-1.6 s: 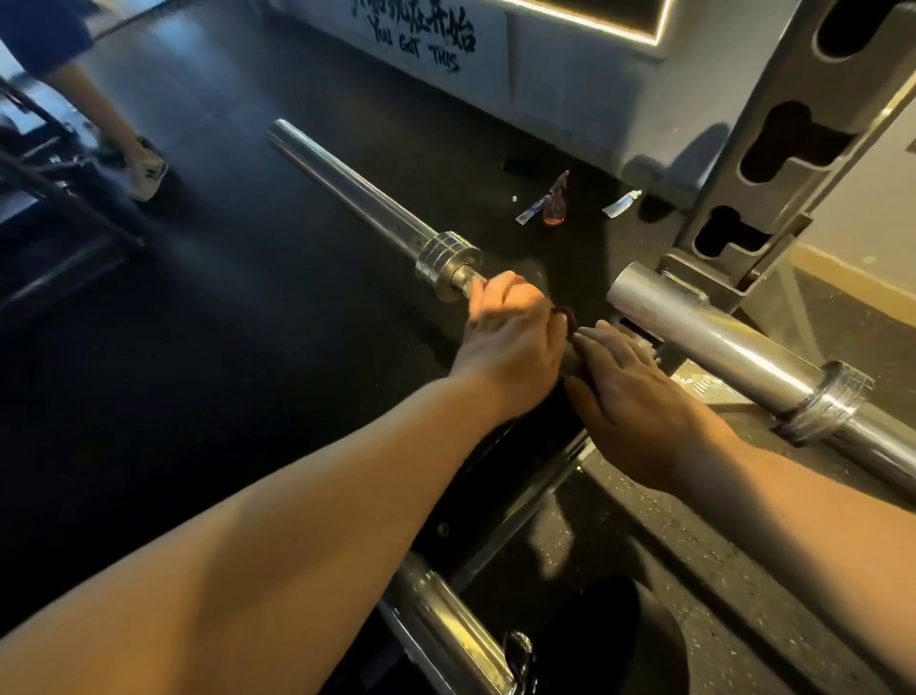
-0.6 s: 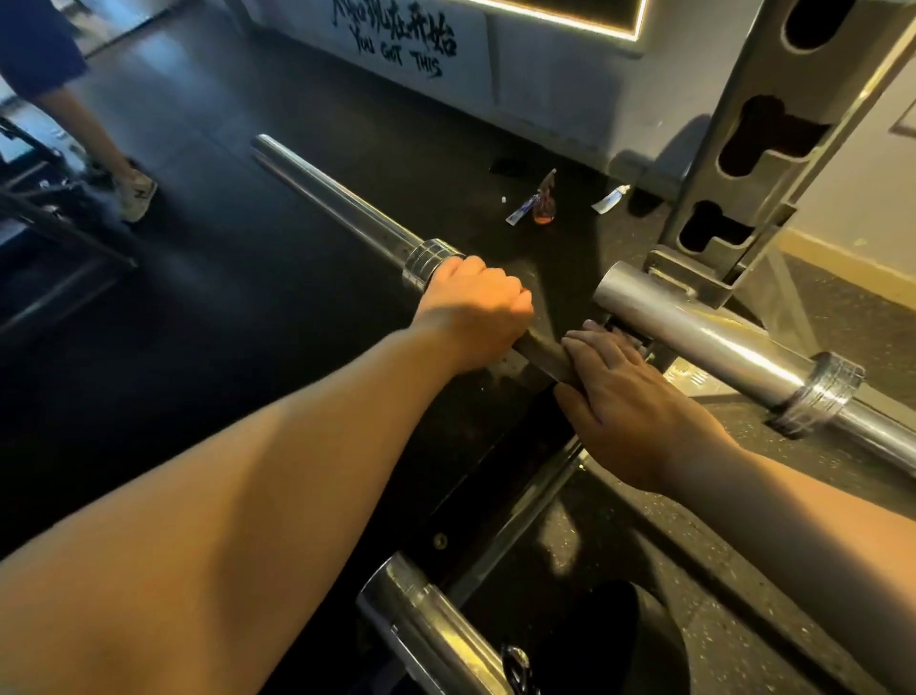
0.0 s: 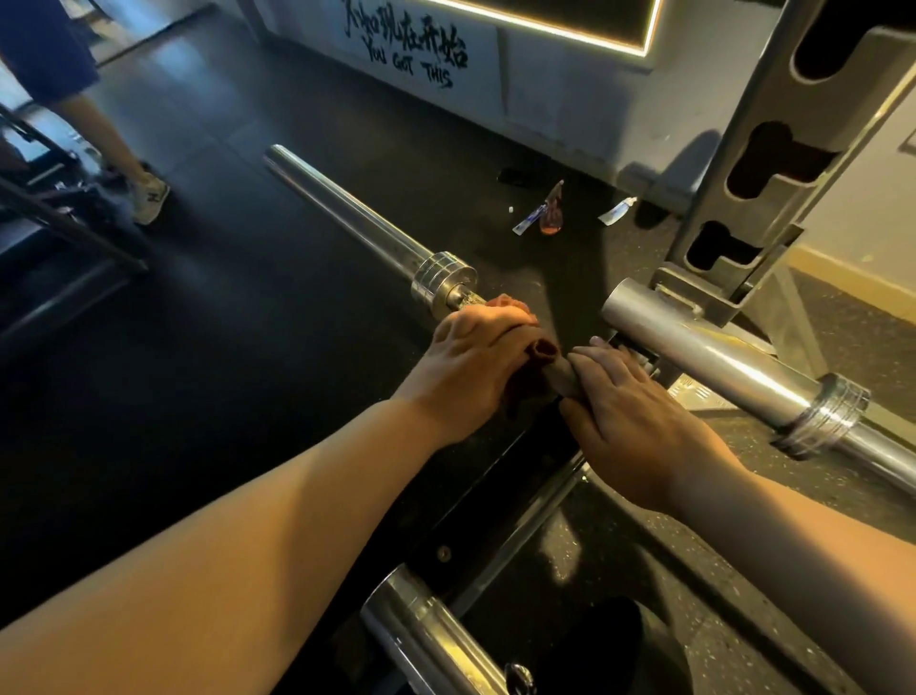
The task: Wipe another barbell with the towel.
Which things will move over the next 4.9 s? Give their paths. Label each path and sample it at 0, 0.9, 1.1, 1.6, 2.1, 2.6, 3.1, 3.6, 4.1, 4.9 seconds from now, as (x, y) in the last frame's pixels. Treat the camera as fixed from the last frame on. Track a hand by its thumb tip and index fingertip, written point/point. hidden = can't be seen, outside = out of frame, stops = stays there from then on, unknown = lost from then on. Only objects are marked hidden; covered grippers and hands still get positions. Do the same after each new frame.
reddish-brown towel: (527, 344) (499, 297) (502, 305) (525, 318) (538, 325) (551, 333) (492, 342) (507, 308) (506, 303) (408, 260)
left hand: (517, 367)/(539, 332) (469, 250)/(474, 250) (494, 317)/(480, 270) (527, 332)/(529, 327) (543, 332)/(545, 337) (575, 374)/(583, 355) (576, 362)/(582, 355) (529, 339)/(544, 315) (528, 373)/(514, 297) (393, 229)/(415, 234)
right hand: (558, 396)/(560, 345) (559, 394)/(564, 344) (560, 395)/(564, 343) (559, 397)/(565, 341) (561, 399)/(562, 340) (560, 398)/(567, 334) (558, 409)/(564, 335) (566, 408)/(567, 356) (573, 421)/(571, 346) (547, 403)/(573, 356)

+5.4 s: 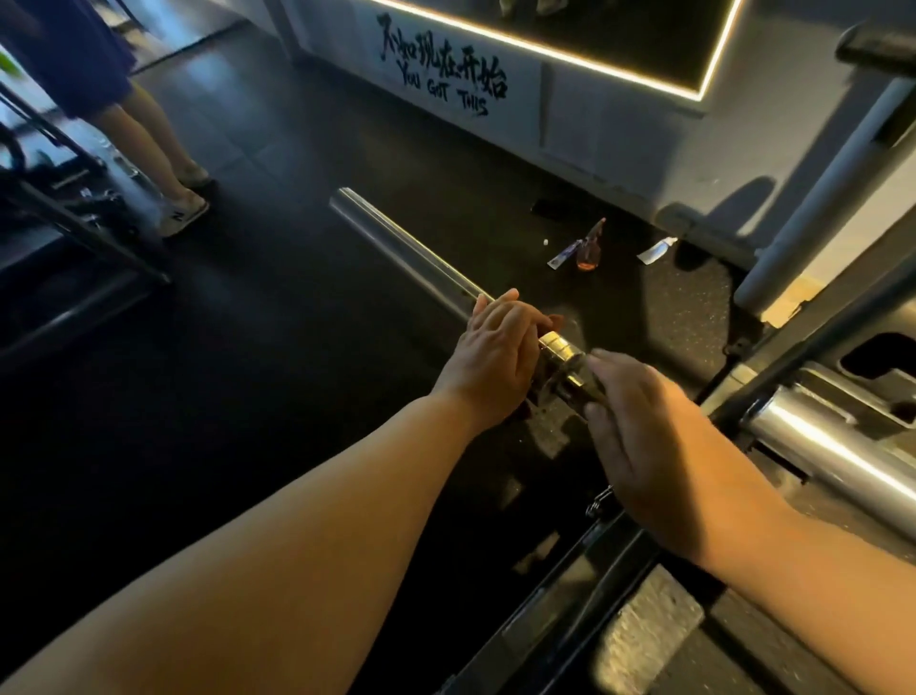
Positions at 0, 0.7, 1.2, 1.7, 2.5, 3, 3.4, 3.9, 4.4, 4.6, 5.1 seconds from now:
reddish-brown towel: (544, 330) (488, 290) (468, 275) (412, 275) (410, 235) (333, 230) (369, 245) (359, 217) (322, 202) (376, 249) (368, 245)
left hand: (535, 330)/(549, 322) (480, 305)/(499, 292) (466, 281)/(478, 270) (411, 238)/(429, 235) (413, 249)/(431, 240) (375, 203)/(388, 203) (370, 197)/(385, 204) (387, 225)/(358, 205) (347, 205)/(325, 198) (419, 254)/(429, 235) (380, 187)/(379, 210)
right hand: (586, 405)/(588, 360) (490, 332)/(514, 298) (493, 320)/(503, 312) (454, 294)/(480, 278) (425, 274)/(447, 272) (422, 272)/(440, 278) (419, 271)/(438, 268) (413, 270)/(436, 267) (419, 270)/(438, 271) (419, 273)/(440, 264) (421, 271)/(440, 276)

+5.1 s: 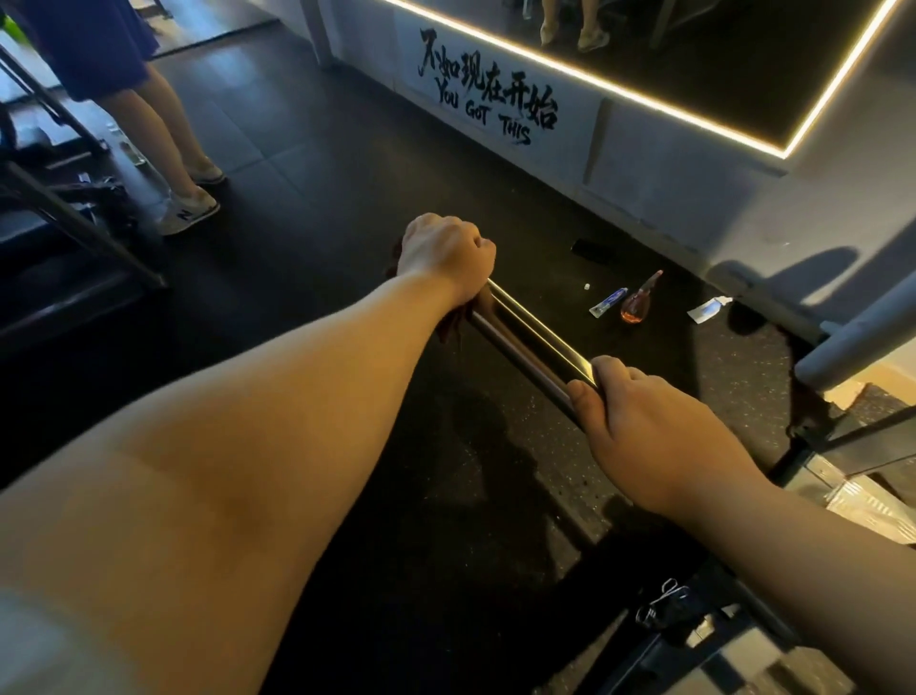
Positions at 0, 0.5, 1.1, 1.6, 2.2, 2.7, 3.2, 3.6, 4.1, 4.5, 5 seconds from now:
reddish-brown towel: (452, 308) (515, 366) (573, 373) (619, 433) (661, 476) (677, 478) (833, 496) (877, 620) outside outside outside
left hand: (481, 237)/(472, 264) (543, 299)/(543, 314) (574, 368)/(590, 340) (727, 496)/(732, 451) (753, 542)/(665, 465) (724, 578)/(692, 461) (863, 589)/(851, 494) outside outside (852, 565)/(861, 519) (866, 572)/(872, 533)
right hand: (565, 378)/(573, 377) (568, 378)/(578, 381) (604, 452)/(611, 367) (725, 515)/(738, 529) (740, 500)/(722, 465) (758, 483)/(746, 428) outside/(859, 642) outside outside/(908, 680) outside outside

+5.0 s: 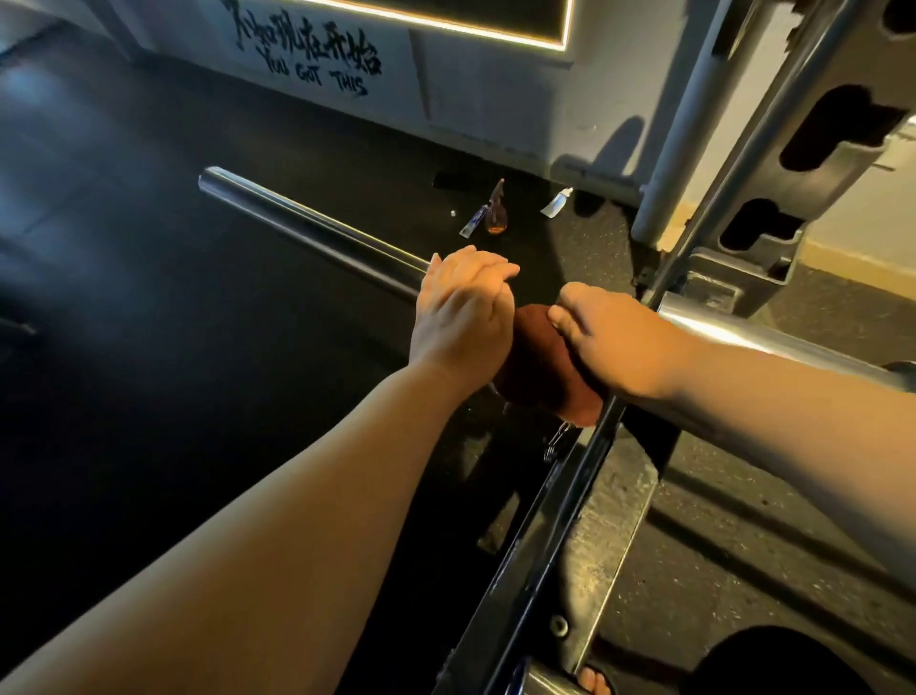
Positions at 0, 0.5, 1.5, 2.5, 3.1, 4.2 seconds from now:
reddish-brown towel: (547, 365) (548, 361) (579, 374) (689, 427) (809, 487) (746, 469)
left hand: (496, 284)/(515, 268) (496, 285)/(512, 266) (507, 292)/(514, 265) (543, 304)/(558, 270) (719, 338)/(758, 284) (737, 347)/(766, 276)
right hand: (549, 312)/(562, 332) (561, 343)/(567, 356) (602, 368)/(609, 343) (736, 414)/(746, 367) (856, 494)/(834, 469) (747, 464)/(766, 394)

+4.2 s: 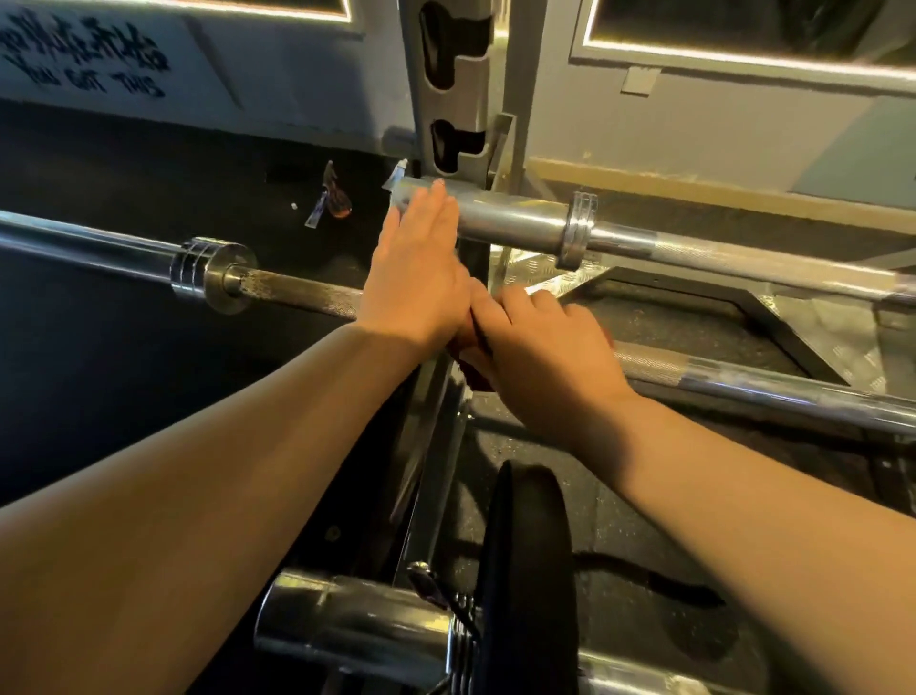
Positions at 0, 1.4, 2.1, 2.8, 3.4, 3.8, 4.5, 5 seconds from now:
reddish-brown towel: (474, 351) (681, 380) (802, 400) (737, 388) outside (904, 428) (888, 426) outside
left hand: (451, 253)/(455, 186) (597, 272)/(572, 198) (666, 317)/(666, 254) (666, 320)/(673, 256) (756, 341)/(753, 274) (780, 353)/(778, 292) (790, 359)/(797, 309) (823, 370)/(783, 358)
right hand: (469, 346)/(477, 285) (721, 368)/(708, 351) (874, 382)/(845, 382) (747, 397)/(780, 360) outside outside outside outside

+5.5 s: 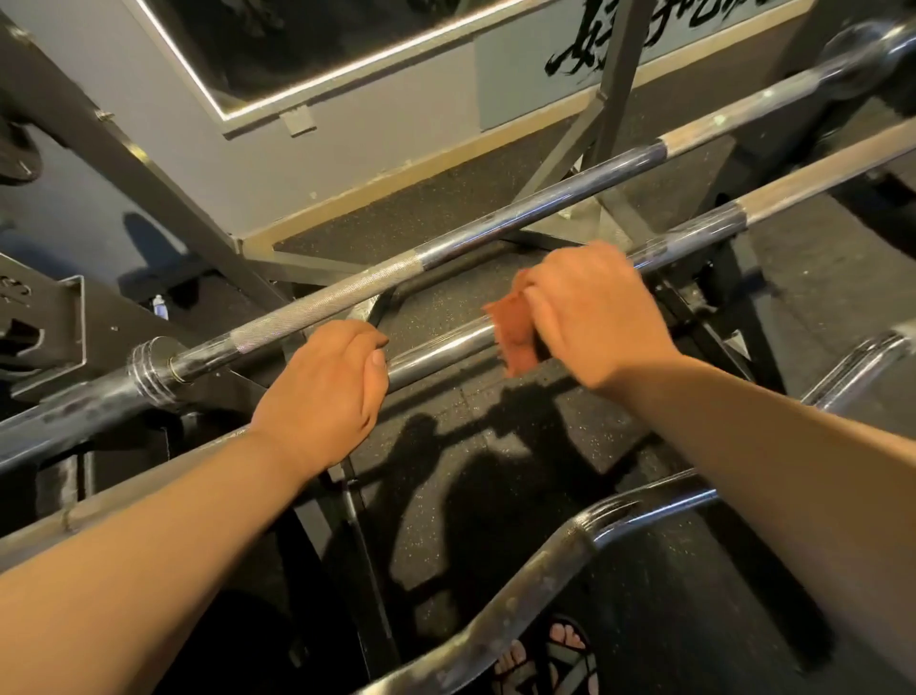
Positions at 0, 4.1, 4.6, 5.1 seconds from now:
reddish-brown towel: (518, 324) hidden hidden (913, 112)
left hand: (376, 352)/(379, 346) (735, 186)/(696, 236) (755, 202)/(725, 222) (793, 169)/(742, 214)

